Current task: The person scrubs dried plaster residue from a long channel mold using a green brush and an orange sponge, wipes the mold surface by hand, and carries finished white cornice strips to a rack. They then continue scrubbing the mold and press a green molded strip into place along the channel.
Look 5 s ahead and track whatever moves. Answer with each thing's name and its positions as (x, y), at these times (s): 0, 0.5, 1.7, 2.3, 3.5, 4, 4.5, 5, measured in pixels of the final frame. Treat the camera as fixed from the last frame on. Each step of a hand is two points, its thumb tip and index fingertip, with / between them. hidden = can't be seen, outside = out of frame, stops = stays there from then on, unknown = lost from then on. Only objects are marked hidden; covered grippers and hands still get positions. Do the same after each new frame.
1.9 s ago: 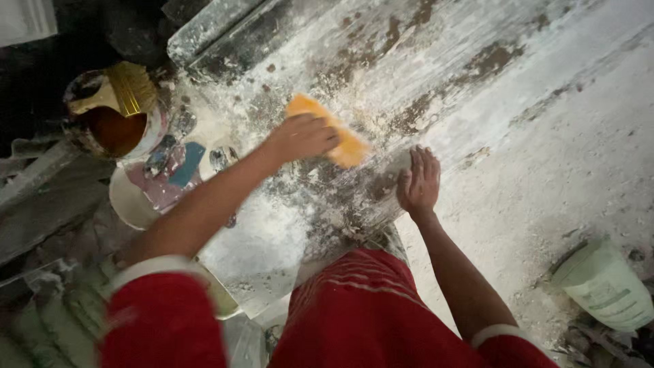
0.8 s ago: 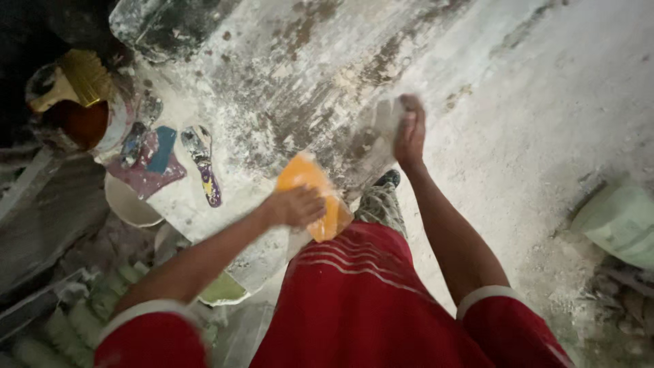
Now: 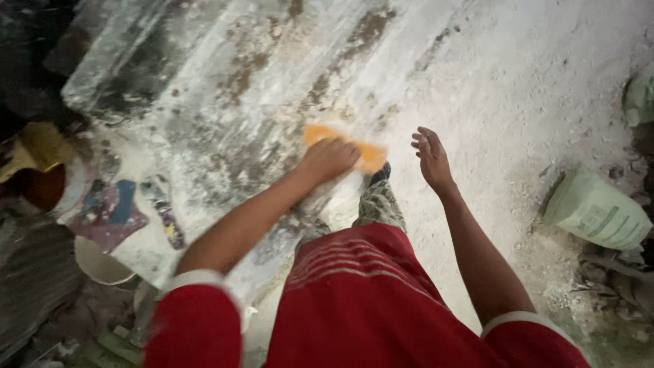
orange plastic scraper: (345, 148) (415, 70) (265, 92) (251, 91) (377, 12) (295, 69) outside (333, 187)
left hand: (345, 158)/(346, 155) (418, 78)/(420, 72) (260, 86)/(240, 85) (246, 85)/(222, 85) (368, 5)/(348, 2) (287, 50)/(264, 49) outside (326, 183)/(303, 185)
right hand: (420, 134)/(417, 123) (442, 83)/(437, 80) (405, 24)/(402, 3) (408, 35)/(408, 15) outside outside outside outside

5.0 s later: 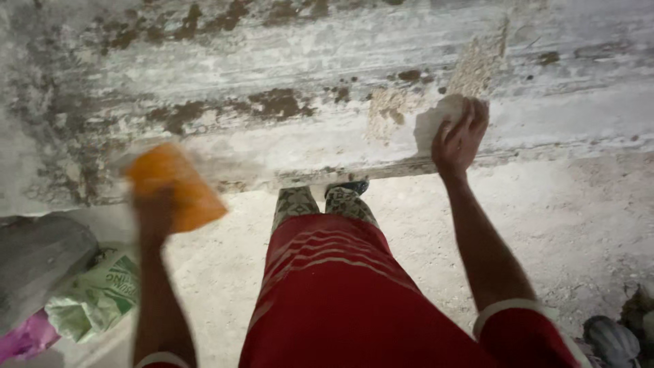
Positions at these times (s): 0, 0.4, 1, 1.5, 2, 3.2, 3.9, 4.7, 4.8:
orange plastic scraper: (176, 188) (403, 132) (445, 151) (328, 127) (482, 111) (461, 32) outside outside outside
left hand: (167, 181)/(151, 164) (394, 124)/(397, 99) (438, 167)/(449, 165) (314, 148)/(341, 139) (476, 131)/(488, 128) (456, 27)/(444, 5) outside outside outside
right hand: (449, 116)/(470, 97) (459, 126)/(470, 106) (467, 210)/(478, 197) (482, 204)/(479, 198) (543, 145)/(556, 131) (571, 104)/(599, 96) (587, 87)/(624, 74) outside outside

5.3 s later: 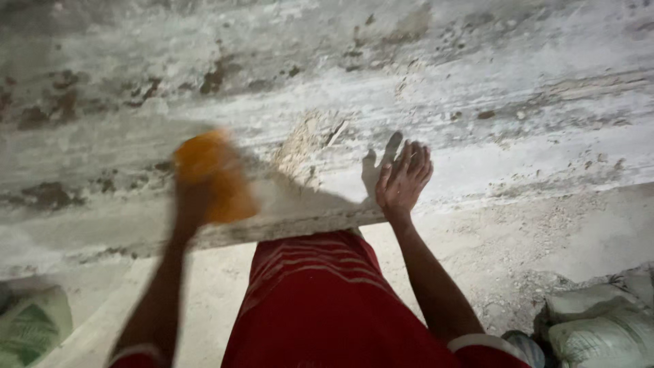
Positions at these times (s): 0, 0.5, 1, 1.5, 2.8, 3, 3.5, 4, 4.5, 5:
orange plastic scraper: (215, 177) (287, 117) (350, 150) (234, 217) (291, 223) (346, 200) (329, 208) (535, 177) (602, 161) (338, 179)
left hand: (218, 165)/(210, 148) (291, 111)/(275, 78) (347, 136)/(333, 108) (235, 231)/(254, 229) (298, 218)/(304, 221) (347, 208)/(343, 203) (316, 225)/(335, 218) (534, 190)/(537, 187) (612, 176)/(615, 174) (334, 198)/(350, 187)
right hand: (388, 157)/(410, 138) (406, 166)/(426, 142) (385, 197)/(405, 173) (438, 259)/(436, 248) (416, 271)/(413, 256) (412, 263)/(410, 250) (460, 291)/(456, 278) (544, 224)/(530, 212) (577, 222)/(564, 211) (540, 172)/(565, 156)

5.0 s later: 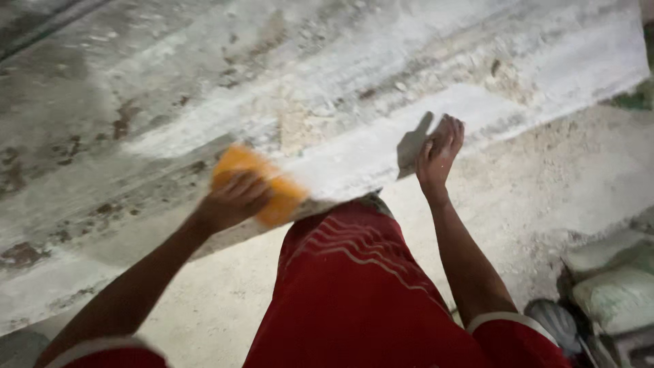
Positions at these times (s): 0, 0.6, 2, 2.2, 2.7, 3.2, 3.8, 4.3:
orange plastic scraper: (260, 185) (381, 110) (421, 48) (418, 26) (370, 89) (351, 87) (381, 79) (457, 30)
left hand: (261, 202)/(271, 189) (367, 125)/(381, 110) (421, 45)/(416, 19) (420, 25)/outside (370, 80)/(354, 60) (357, 72)/(345, 59) (382, 65)/(369, 48) (465, 5)/outside
right hand: (433, 134)/(451, 113) (423, 116)/(450, 98) (457, 92)/(486, 75) (460, 91)/(488, 76) (461, 97)/(491, 81) (543, 81)/(569, 61) (556, 73)/(581, 52) (557, 72)/(580, 56)

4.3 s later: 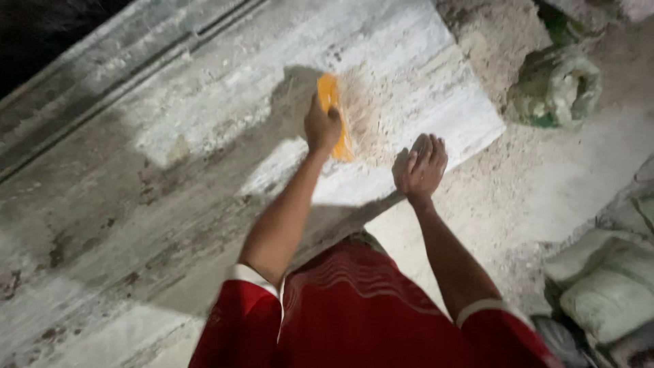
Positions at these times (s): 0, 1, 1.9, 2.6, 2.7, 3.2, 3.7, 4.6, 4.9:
orange plastic scraper: (334, 117) (250, 147) (316, 130) (331, 161) (320, 205) (463, 105) (440, 105) (429, 104) (449, 72)
left hand: (331, 99)/(307, 83) (248, 145)/(235, 128) (316, 117)/(307, 104) (332, 169)/(342, 157) (320, 218)/(343, 213) (464, 122)/(482, 115) (446, 115)/(452, 108) (440, 101)/(442, 96) (464, 86)/(459, 87)
right hand: (413, 141)/(431, 124) (412, 136)/(433, 116) (444, 114)/(466, 96) (458, 120)/(470, 104) (462, 120)/(470, 104) (524, 153)/(516, 151) (511, 135)/(514, 131) (496, 129)/(507, 131) (495, 126)/(514, 133)

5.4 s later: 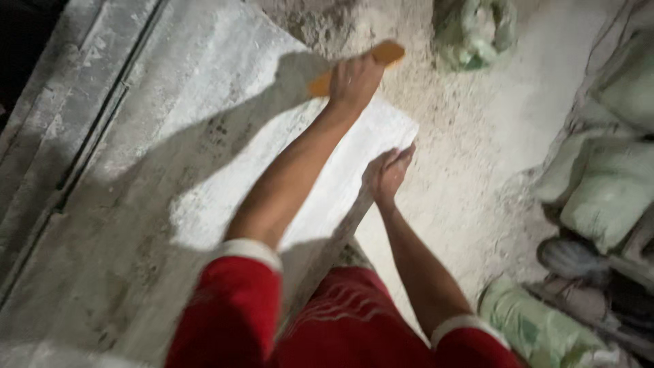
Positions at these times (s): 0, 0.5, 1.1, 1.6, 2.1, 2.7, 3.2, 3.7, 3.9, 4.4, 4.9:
orange plastic scraper: (356, 68) (346, 78) (340, 71) (362, 102) (246, 284) outside outside outside outside outside outside
left hand: (371, 71)/(370, 78) (360, 73)/(359, 60) (352, 84)/(352, 85) (367, 114)/(372, 89) (259, 302)/(258, 289) outside outside outside outside outside outside
right hand: (400, 133)/(422, 127) (398, 134)/(416, 127) (397, 136)/(418, 128) (386, 139)/(413, 132) (394, 120)/(405, 122) outside outside outside outside outside outside

